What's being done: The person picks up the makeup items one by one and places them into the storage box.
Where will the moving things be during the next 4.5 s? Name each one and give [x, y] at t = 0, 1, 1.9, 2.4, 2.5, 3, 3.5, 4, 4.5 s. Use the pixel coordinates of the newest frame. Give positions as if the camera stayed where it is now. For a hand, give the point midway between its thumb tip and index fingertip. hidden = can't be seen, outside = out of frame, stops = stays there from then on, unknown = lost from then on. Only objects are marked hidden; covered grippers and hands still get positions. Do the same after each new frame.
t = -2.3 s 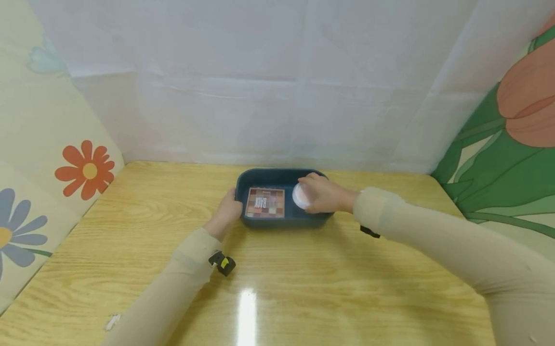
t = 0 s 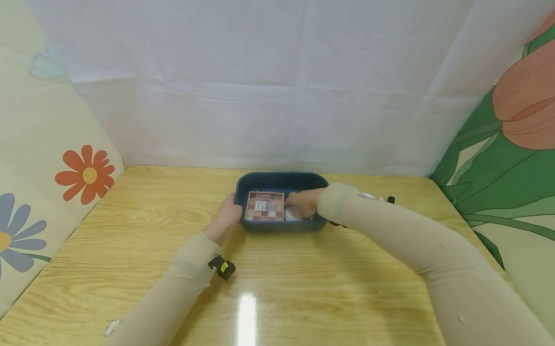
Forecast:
right hand: [294, 211] [299, 207] [315, 202] [328, 200] [330, 200] [339, 199] [345, 199] [351, 200] [356, 200]

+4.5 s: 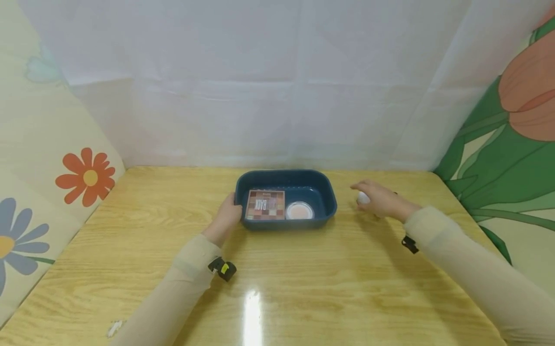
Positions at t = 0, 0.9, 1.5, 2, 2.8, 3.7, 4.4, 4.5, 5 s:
small white round jar: [364, 199] [365, 198] [365, 199] [364, 200] [364, 199] [362, 198] [355, 197] [355, 197] [349, 194]

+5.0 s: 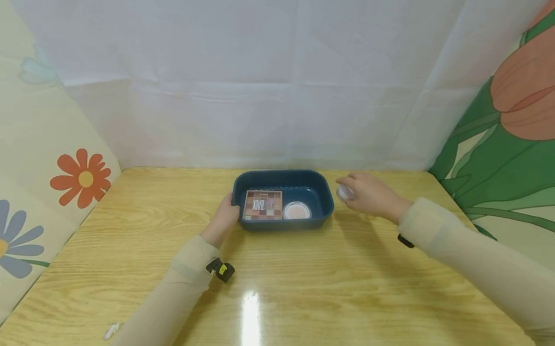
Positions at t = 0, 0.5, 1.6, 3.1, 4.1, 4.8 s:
small white round jar: [346, 193] [336, 194] [321, 192] [302, 193] [293, 191] [290, 192]
right hand: [345, 191] [336, 192] [317, 192] [299, 194] [290, 192] [291, 194]

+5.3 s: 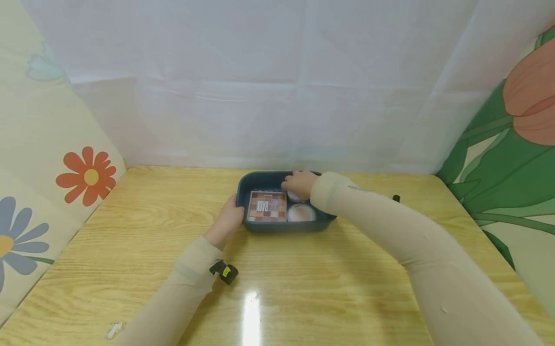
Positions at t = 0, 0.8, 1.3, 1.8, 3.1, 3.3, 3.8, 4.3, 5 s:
right hand: [294, 196] [293, 197] [292, 191] [308, 192] [343, 193] [348, 194] [362, 195] [373, 195] [388, 196]

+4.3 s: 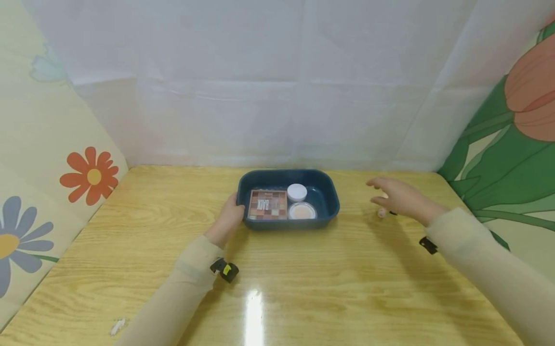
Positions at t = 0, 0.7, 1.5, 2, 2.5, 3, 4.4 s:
black lipstick tube: [394, 211] [394, 211] [394, 211] [400, 203] [396, 202] hidden [397, 198]
right hand: [373, 193] [388, 194] [400, 193] [404, 196] [401, 203] unknown

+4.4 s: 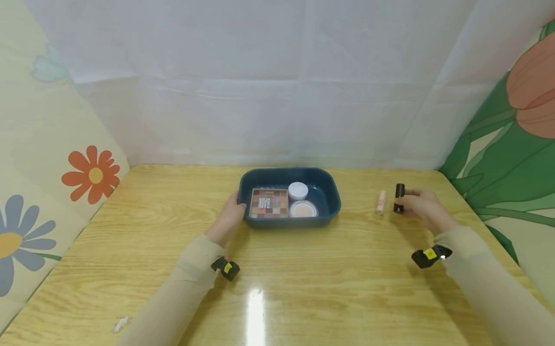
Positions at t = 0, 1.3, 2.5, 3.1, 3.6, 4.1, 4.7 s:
black lipstick tube: [399, 198] [375, 197] [339, 197] [325, 194] [320, 188] [318, 189] [317, 194]
right hand: [406, 197] [381, 191] [343, 189] [325, 186] [319, 182] [317, 180] [316, 187]

